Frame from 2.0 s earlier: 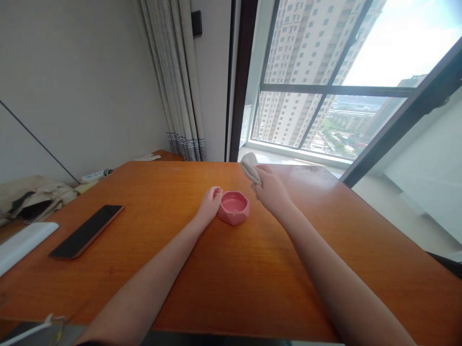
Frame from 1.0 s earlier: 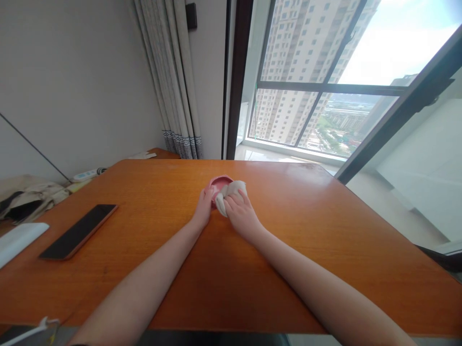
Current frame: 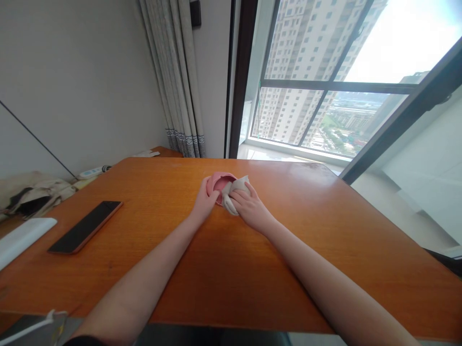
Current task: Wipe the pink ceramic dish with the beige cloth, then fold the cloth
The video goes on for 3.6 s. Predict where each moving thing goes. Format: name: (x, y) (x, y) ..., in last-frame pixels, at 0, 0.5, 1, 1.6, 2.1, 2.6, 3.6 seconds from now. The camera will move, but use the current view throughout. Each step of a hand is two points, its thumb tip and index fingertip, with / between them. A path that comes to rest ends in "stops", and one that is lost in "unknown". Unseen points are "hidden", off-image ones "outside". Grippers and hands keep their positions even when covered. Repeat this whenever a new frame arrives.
beige cloth: (235, 193) (234, 197) (234, 200) (231, 201) stops
left hand: (220, 191)/(218, 181) (222, 194)/(219, 178) (220, 195)/(216, 177) (224, 193)/(211, 178) (224, 191)/(208, 176) (224, 195)/(212, 183) (225, 196)/(214, 185)

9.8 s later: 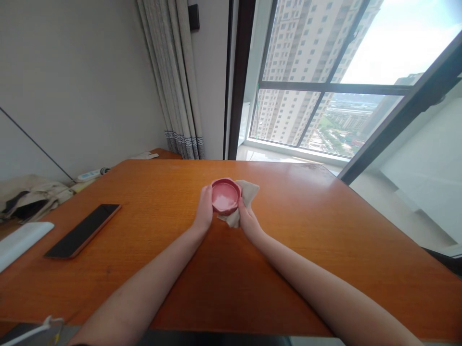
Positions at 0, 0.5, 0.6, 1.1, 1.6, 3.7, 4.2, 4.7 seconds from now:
pink ceramic dish: (226, 196) (228, 198) (231, 196) (227, 195) (229, 197) (227, 199) (233, 199) (300, 188)
beige cloth: (243, 201) (244, 201) (246, 201) (244, 201) (247, 200) (241, 211) (242, 217) (239, 206)
right hand: (241, 196)/(237, 188) (243, 194)/(238, 187) (245, 194)/(242, 186) (242, 195)/(240, 187) (241, 198)/(242, 186) (242, 193)/(233, 193) (246, 192)/(243, 181) (311, 187)/(308, 181)

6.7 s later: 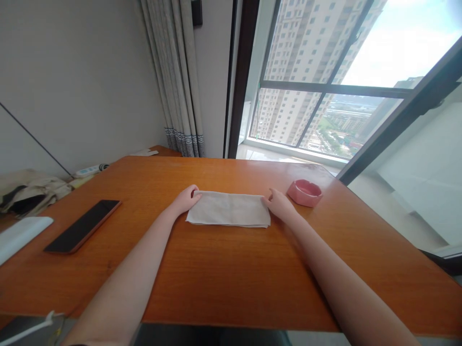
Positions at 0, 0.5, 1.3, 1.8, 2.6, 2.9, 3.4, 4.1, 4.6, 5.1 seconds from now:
beige cloth: (229, 210) (225, 204) (228, 204) (228, 202) (222, 204) (223, 205) (228, 207) (274, 220) (337, 236) (337, 236)
left hand: (202, 195)/(199, 195) (197, 188)/(193, 179) (221, 207)/(221, 195) (203, 196)/(195, 201) (234, 216)/(243, 209) (236, 218)/(246, 214) (222, 200)/(222, 190) (218, 205)/(217, 195) (217, 205)/(218, 196) (226, 216)/(232, 215)
right hand: (264, 198)/(265, 193) (255, 197)/(257, 194) (240, 206)/(243, 194) (244, 205)/(257, 194) (239, 210)/(239, 196) (240, 210)/(238, 197) (243, 201)/(239, 190) (264, 227)/(264, 209) (299, 211)/(297, 197) (226, 214)/(219, 202)

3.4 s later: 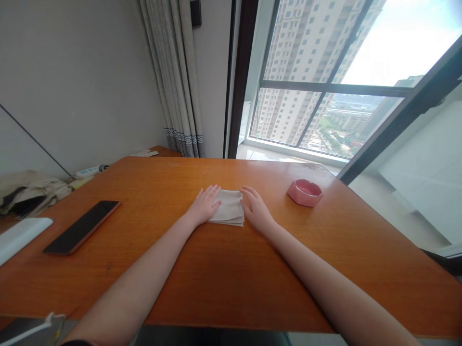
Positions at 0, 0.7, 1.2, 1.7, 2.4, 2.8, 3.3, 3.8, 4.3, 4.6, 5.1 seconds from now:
pink ceramic dish: (305, 193) (305, 193) (305, 193) (305, 193) (304, 191) (258, 186) (193, 184) (155, 184) stops
beige cloth: (227, 208) (274, 221) (337, 237) (337, 237) (337, 237) (337, 237) (337, 237) (284, 232) (231, 228) (195, 231) (164, 231)
left hand: (221, 201)/(221, 190) (217, 206)/(217, 196) (216, 206)/(217, 196) (225, 217)/(231, 215) (227, 217)/(233, 215) (230, 213)/(235, 195) (195, 200)/(191, 195) (164, 194)/(159, 185) (163, 197)/(158, 190) (176, 192)/(174, 181) (178, 239)/(186, 219)
right hand: (243, 201)/(238, 190) (263, 227)/(263, 209) (299, 211)/(296, 197) (225, 215)/(218, 203) (295, 195)/(304, 186) (258, 199)/(261, 200) (240, 212)/(237, 196) unknown

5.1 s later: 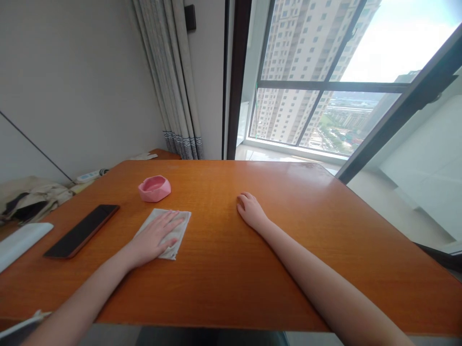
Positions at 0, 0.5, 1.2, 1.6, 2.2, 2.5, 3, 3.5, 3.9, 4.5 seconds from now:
pink ceramic dish: (154, 189) (154, 189) (154, 189) (154, 189) (202, 186) (227, 200) (226, 202) stops
beige cloth: (160, 234) (129, 233) (129, 233) (129, 233) (129, 233) (129, 233) (129, 233) (163, 223) (195, 214) (229, 197)
left hand: (175, 241)/(184, 221) (168, 210)/(171, 211) (233, 210)/(234, 211) (188, 184)/(188, 177) (208, 197)/(205, 194) (233, 216)/(231, 212) (228, 212)/(229, 199) unknown
right hand: (240, 204)/(236, 200) (240, 203)/(236, 199) (232, 203)/(230, 207) (230, 206)/(228, 201) (242, 192)/(237, 191) (240, 193)/(235, 193) (239, 195)/(234, 194) (240, 192)/(235, 192) (230, 197)/(226, 187) (227, 208)/(226, 204)

